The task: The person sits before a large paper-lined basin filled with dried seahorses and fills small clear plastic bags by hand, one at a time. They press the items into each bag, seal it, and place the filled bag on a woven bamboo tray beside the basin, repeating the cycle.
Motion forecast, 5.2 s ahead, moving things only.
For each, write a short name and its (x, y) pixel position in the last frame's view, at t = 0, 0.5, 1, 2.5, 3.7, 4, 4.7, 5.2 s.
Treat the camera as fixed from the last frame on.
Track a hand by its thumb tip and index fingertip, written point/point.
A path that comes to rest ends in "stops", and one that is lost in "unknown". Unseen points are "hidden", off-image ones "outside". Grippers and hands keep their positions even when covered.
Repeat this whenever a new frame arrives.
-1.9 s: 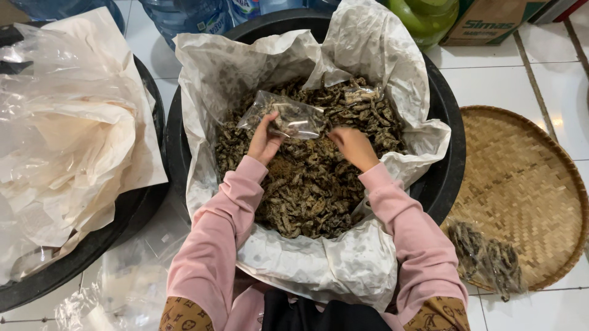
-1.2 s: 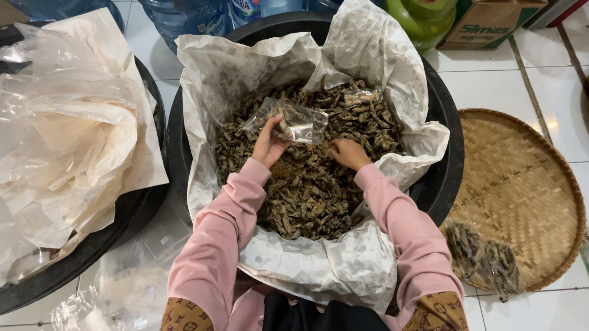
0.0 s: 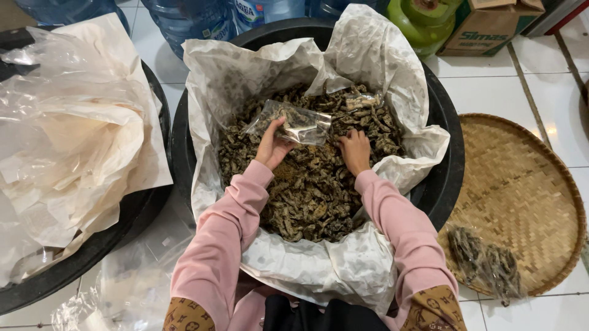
dried seahorse piece: (342, 141) (340, 118) (318, 123) hidden hidden hidden hidden hidden
dried seahorse piece: hidden hidden hidden (380, 124) (305, 130) hidden hidden hidden
dried seahorse piece: hidden hidden hidden hidden hidden hidden (367, 145) (330, 109)
right hand: (335, 139)/(336, 134) (345, 122)/(345, 119) (327, 129)/(330, 121) (375, 122)/(380, 116) (315, 134)/(318, 128) (326, 128)/(322, 128) (364, 154)/(362, 147) (340, 117)/(349, 109)

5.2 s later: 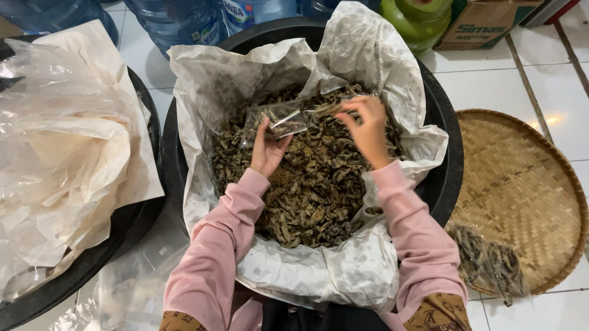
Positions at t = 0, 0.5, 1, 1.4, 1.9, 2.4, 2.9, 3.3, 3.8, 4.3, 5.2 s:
clear plastic bag of dried pieces: (277, 122) (292, 126) (320, 141) (532, 204) (539, 271) (533, 253) stops
clear plastic bag: hidden hidden hidden hidden hidden hidden hidden hidden hidden (249, 202) (303, 127)
dried seahorse piece: (325, 109) (304, 128) hidden hidden hidden hidden hidden hidden hidden hidden hidden
left hand: (266, 120)/(277, 121) (286, 128)/(294, 127) (299, 141)/(319, 141) (326, 196)/(344, 186) (319, 185)/(330, 174) (305, 186)/(308, 173) (249, 163)/(243, 145) (195, 266)/(159, 255) (176, 264)/(173, 259) (180, 213)/(178, 206) (270, 125)/(272, 123)
right hand: (336, 117)/(344, 108) (321, 137)/(311, 130) (346, 154)/(335, 133) (549, 237)/(560, 203) (553, 262)/(577, 249) (575, 275)/(580, 265) (345, 193)/(335, 182) (297, 211)/(293, 204) (307, 192)/(304, 183) (314, 160)/(303, 156) (342, 130)/(340, 125)

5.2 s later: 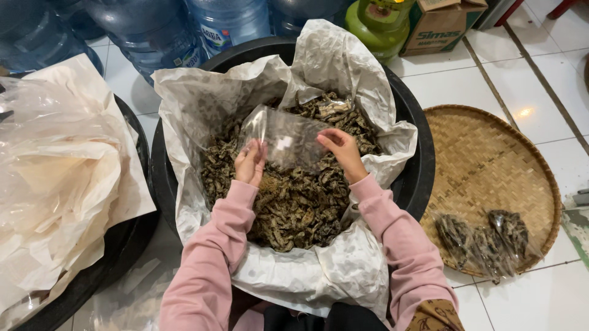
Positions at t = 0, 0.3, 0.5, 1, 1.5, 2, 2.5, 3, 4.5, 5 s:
clear plastic bag: (285, 139) (245, 135) (213, 166) (265, 143) (274, 186) (275, 183) (277, 147) (294, 159) (307, 183) (301, 168)
clear plastic bag: hidden hidden hidden hidden hidden (256, 206) (135, 282) hidden hidden hidden
left hand: (254, 140)/(256, 138) (196, 152)/(209, 148) (164, 188)/(163, 191) (149, 216)/(148, 215) (188, 205)/(179, 189) (257, 181)/(244, 161) (131, 278)/(125, 284) (152, 237)/(151, 250) (298, 162)/(301, 160) (296, 163)/(293, 159)
right hand: (322, 138)/(320, 134) (327, 132)/(322, 128) (292, 170)/(286, 141) (303, 147)/(297, 146) (301, 163)/(299, 169) (296, 161)/(291, 164) (317, 138)/(310, 141) (318, 142)/(316, 142) (311, 153)/(310, 153) (319, 152)/(320, 147)

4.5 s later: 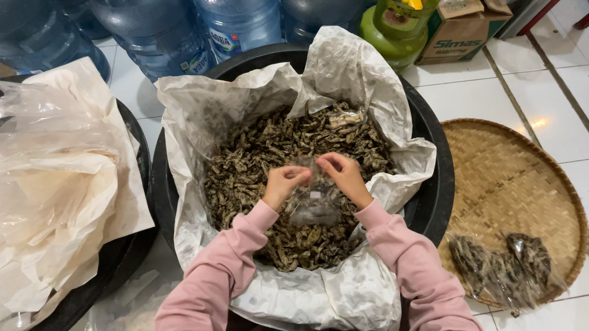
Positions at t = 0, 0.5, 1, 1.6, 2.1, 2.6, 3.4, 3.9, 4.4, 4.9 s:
clear plastic bag: (314, 193) (309, 178) (311, 173) (287, 169) (284, 154) (301, 173) (303, 178) (279, 152) (283, 170) (287, 158)
left hand: (306, 171)/(308, 169) (304, 172)/(301, 168) (303, 173)/(303, 167) (327, 199)/(340, 186) (272, 153)/(278, 135) (297, 162)/(290, 141) (308, 170)/(293, 144) (258, 138)/(250, 134) (254, 146)/(268, 127) (258, 142)/(265, 126)
right hand: (320, 162)/(319, 162) (328, 163)/(329, 157) (324, 178)/(319, 171) (304, 181)/(296, 157) (299, 178)/(287, 163) (300, 181)/(296, 155) (294, 185)/(301, 149) (311, 167)/(309, 157) (345, 140)/(364, 128) (354, 121)/(358, 122)

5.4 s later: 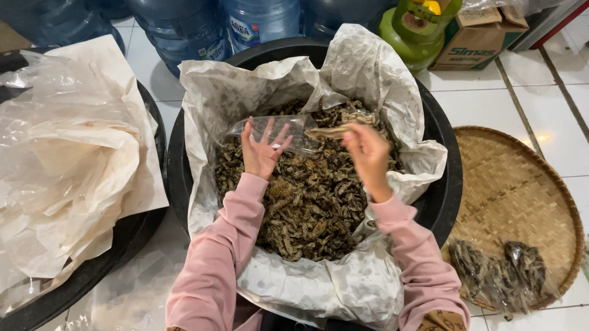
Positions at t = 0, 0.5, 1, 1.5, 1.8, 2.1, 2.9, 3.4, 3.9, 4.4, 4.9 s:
clear plastic bag: (274, 134) (291, 145) (289, 139) (290, 135) (304, 149) (316, 159) (294, 142) (297, 137) (301, 134) (311, 147) (311, 146)
dried seahorse piece: (326, 132) (288, 143) hidden hidden hidden hidden hidden hidden hidden hidden hidden
dried seahorse piece: hidden hidden (376, 162) (343, 134) (302, 145) hidden hidden hidden hidden hidden hidden
dried seahorse piece: hidden hidden hidden hidden hidden hidden (355, 128) (365, 117) (321, 131) hidden hidden
left hand: (248, 125)/(250, 116) (266, 132)/(274, 129) (262, 133)/(264, 125) (266, 131)/(263, 123) (284, 137)/(281, 122) (297, 146)/(295, 133) (268, 136)/(268, 133) (271, 134)/(272, 131) (276, 132)/(279, 133) (288, 136)/(283, 124) (286, 137)/(281, 127)
right hand: (344, 135)/(342, 127) (330, 146)/(327, 143) (380, 161)/(374, 158) (342, 141)/(343, 128) (314, 160)/(310, 142) (306, 167)/(308, 154) (357, 133)/(348, 125) (384, 114)/(384, 106) (335, 142)/(336, 136) (329, 153)/(328, 149) (379, 153)/(376, 153)

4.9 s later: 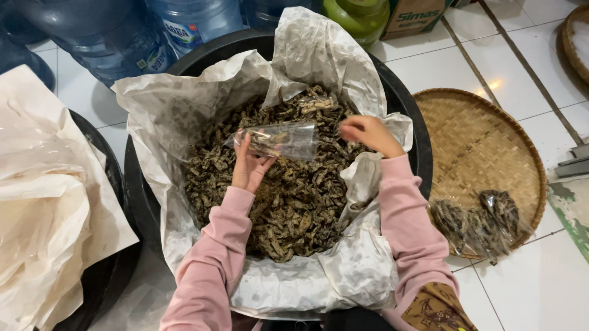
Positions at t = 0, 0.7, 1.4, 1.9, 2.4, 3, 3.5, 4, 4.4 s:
clear plastic bag: (276, 141) (273, 140) (270, 136) (259, 132) (272, 148) (260, 149) stops
dried seahorse piece: hidden hidden (344, 160) (329, 113) (274, 152) hidden hidden hidden hidden
left hand: (247, 137)/(242, 127) (244, 138)/(241, 131) (241, 137)/(238, 131) (231, 136)/(226, 132) (251, 143)/(244, 125) (215, 143)/(233, 132) stops
right hand: (344, 134)/(342, 134) (355, 166)/(345, 150) (347, 164)/(342, 161) (343, 118)/(345, 111) (286, 160)/(286, 152) (325, 145)/(319, 145) (313, 199)/(299, 188) (322, 200)/(311, 193) (313, 196)/(309, 193)

